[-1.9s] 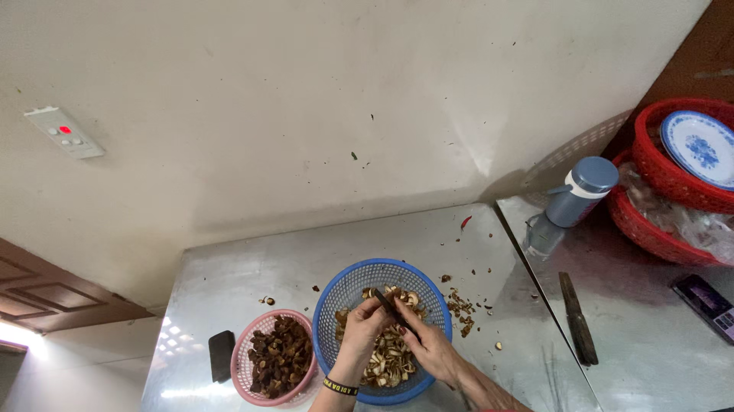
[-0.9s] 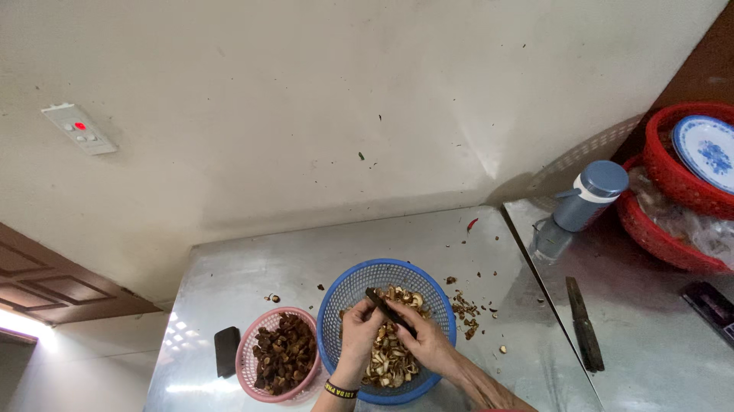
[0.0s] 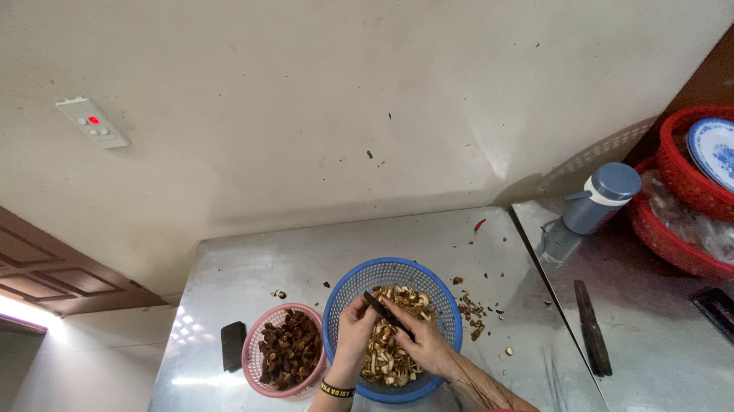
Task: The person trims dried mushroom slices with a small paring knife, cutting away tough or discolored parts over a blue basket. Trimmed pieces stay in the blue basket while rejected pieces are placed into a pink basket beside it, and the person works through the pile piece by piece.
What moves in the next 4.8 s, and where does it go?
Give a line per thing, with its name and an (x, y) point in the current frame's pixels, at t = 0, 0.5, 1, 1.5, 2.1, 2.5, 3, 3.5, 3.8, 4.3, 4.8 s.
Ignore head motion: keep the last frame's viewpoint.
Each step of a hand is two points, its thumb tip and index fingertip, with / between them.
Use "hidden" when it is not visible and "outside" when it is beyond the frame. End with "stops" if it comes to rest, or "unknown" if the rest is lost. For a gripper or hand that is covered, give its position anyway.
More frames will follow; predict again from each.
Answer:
right hand: (398, 333)/(389, 298) (393, 320)/(382, 299) (411, 309)/(391, 299) (408, 319)/(399, 289) (396, 327)/(386, 302) (410, 327)/(401, 296) (393, 332)/(386, 303) (405, 313)/(391, 298) (404, 323)/(393, 295) (395, 336)/(384, 300) (396, 327)/(390, 305)

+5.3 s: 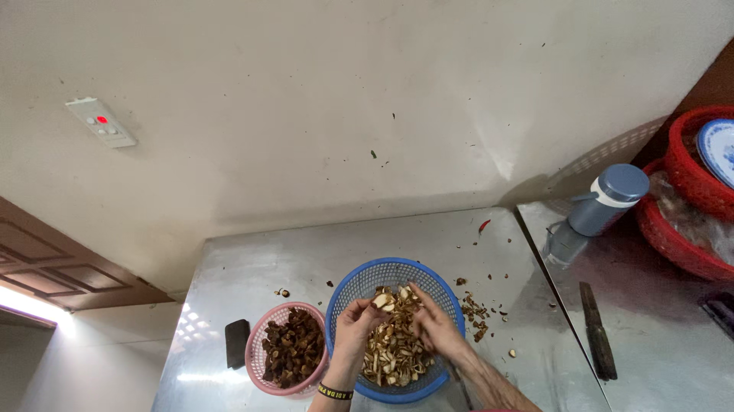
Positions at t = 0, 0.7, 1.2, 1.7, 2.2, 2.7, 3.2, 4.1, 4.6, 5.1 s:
dark-bladed knife with wooden handle: (428, 330) (405, 328) (430, 323) (404, 329) (416, 327) (412, 330) (409, 326) (422, 331) (426, 352) (420, 335)
left hand: (373, 305)/(377, 303) (379, 307)/(386, 307) (373, 304)/(376, 303) (378, 304)/(385, 304) (378, 305)/(381, 306) (372, 302)/(381, 301) (382, 304)/(388, 305) (375, 314)/(376, 306) (278, 343)/(280, 338) (288, 344)/(287, 340)
right hand: (421, 315)/(415, 287) (396, 329)/(389, 301) (425, 303)/(411, 284) (398, 332)/(385, 296) (414, 311)/(395, 299) (400, 327)/(393, 289) (397, 325)/(391, 298) (416, 321)/(408, 305) (409, 332)/(401, 320) (399, 318)/(391, 301)

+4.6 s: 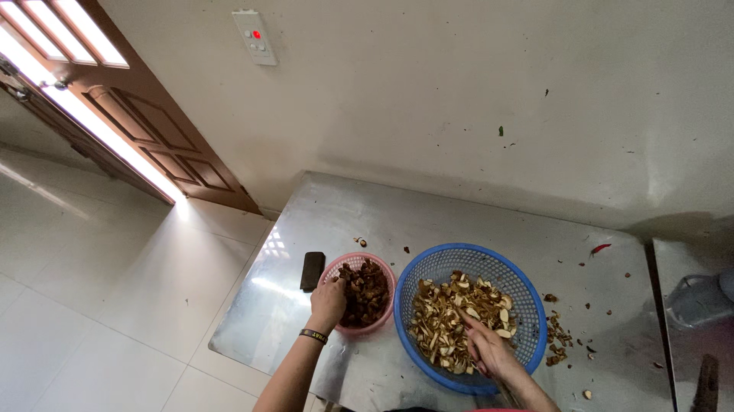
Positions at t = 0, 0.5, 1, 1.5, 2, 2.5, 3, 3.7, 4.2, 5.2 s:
dark-bladed knife with wooden handle: (478, 350) (478, 331) (489, 334) (470, 318) (501, 324) (479, 320) (489, 322) (476, 325) (498, 324) (481, 323)
dried mushroom piece: hidden (343, 285) (413, 276) (449, 284) (457, 281) (455, 283) (452, 276) (450, 284) (451, 284) (456, 288)
left hand: (342, 284)/(345, 280) (350, 288)/(350, 284) (410, 273)/(416, 272) (457, 283)/(464, 281) (454, 284)/(460, 281) (456, 288)/(459, 285) (447, 280)/(455, 276) (454, 291)/(459, 291) (452, 290)/(453, 290) (457, 294)/(461, 297)
right hand: (467, 324)/(461, 309) (462, 307)/(458, 287) (478, 307)/(474, 286) (463, 318)/(467, 284) (494, 299)/(493, 275) (474, 315)/(473, 282) (490, 311)/(484, 282) (472, 324)/(468, 286) (494, 305)/(490, 277) (482, 311)/(471, 287)

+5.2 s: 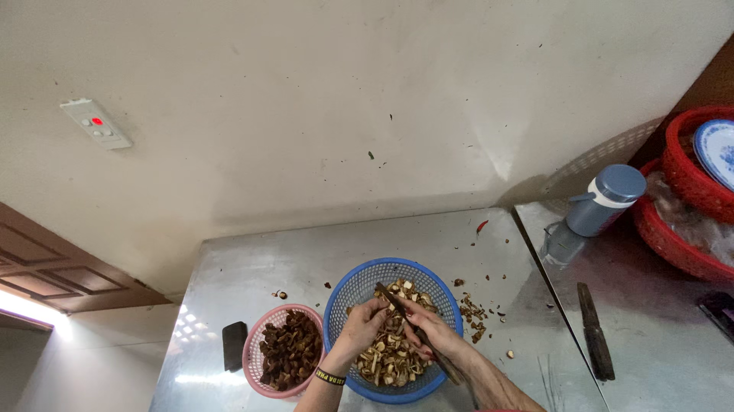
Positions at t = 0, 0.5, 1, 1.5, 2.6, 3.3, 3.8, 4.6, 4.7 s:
dark-bladed knife with wooden handle: (416, 327) (407, 331) (411, 331) (428, 314) (432, 310) (425, 326) (406, 331) stops
left hand: (387, 310)/(392, 311) (384, 305)/(391, 301) (385, 307)/(390, 302) (374, 299)/(380, 297) (376, 304)/(378, 297) (377, 302)/(386, 306) (383, 303)/(391, 303) (380, 310)/(384, 309) (379, 311)/(383, 309)
right hand: (413, 317)/(398, 298) (402, 334)/(391, 301) (403, 320)/(391, 297) (420, 307)/(415, 278) (427, 292)/(421, 272) (421, 307)/(401, 292) (399, 333)/(395, 299) (397, 334)/(389, 303) (400, 328)/(392, 300)

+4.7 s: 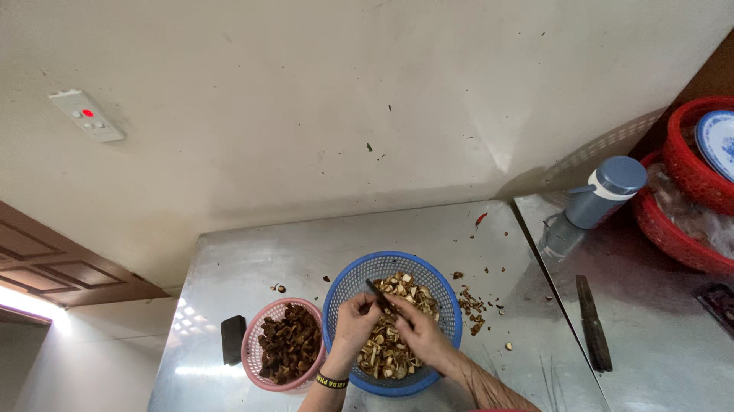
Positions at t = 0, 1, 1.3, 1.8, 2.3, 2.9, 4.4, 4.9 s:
dark-bladed knife with wooden handle: (405, 323) (420, 320) (404, 324) (410, 325) (415, 317) (405, 324) (429, 318) (407, 325)
right hand: (399, 322)/(391, 293) (408, 309)/(399, 278) (397, 328)/(384, 299) (399, 322)/(389, 292) (406, 300)/(394, 284) (397, 328)/(383, 297) (421, 301)/(412, 278) (397, 328)/(387, 299)

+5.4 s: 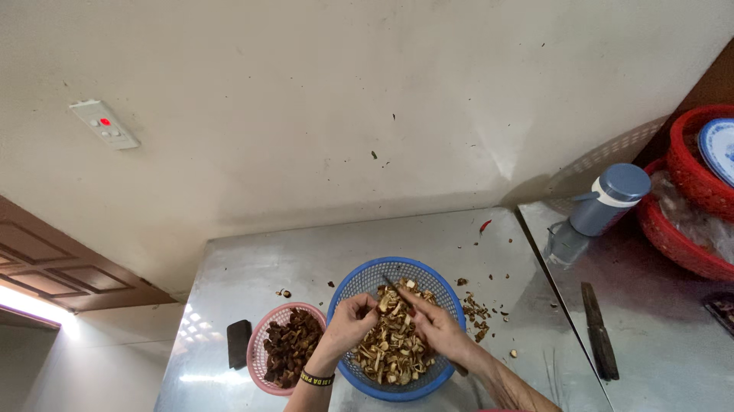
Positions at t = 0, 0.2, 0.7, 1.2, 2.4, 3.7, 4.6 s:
dark-bladed knife with wooden handle: (421, 320) (413, 329) (412, 328) (436, 316) (447, 330) (426, 336) (442, 339)
dried mushroom piece: hidden hidden hidden hidden hidden (390, 302) (407, 305)
left hand: (375, 314)/(376, 316) (377, 312)/(379, 315) (383, 315)/(384, 316) (374, 316)/(372, 317) (283, 326)/(275, 325) (398, 306)/(403, 302) (419, 313)/(422, 309)
right hand: (414, 314)/(403, 288) (410, 333)/(392, 303) (409, 330)/(394, 308) (430, 295)/(413, 285) (438, 311)/(424, 305) (419, 337)/(415, 300) (438, 351)/(438, 307)

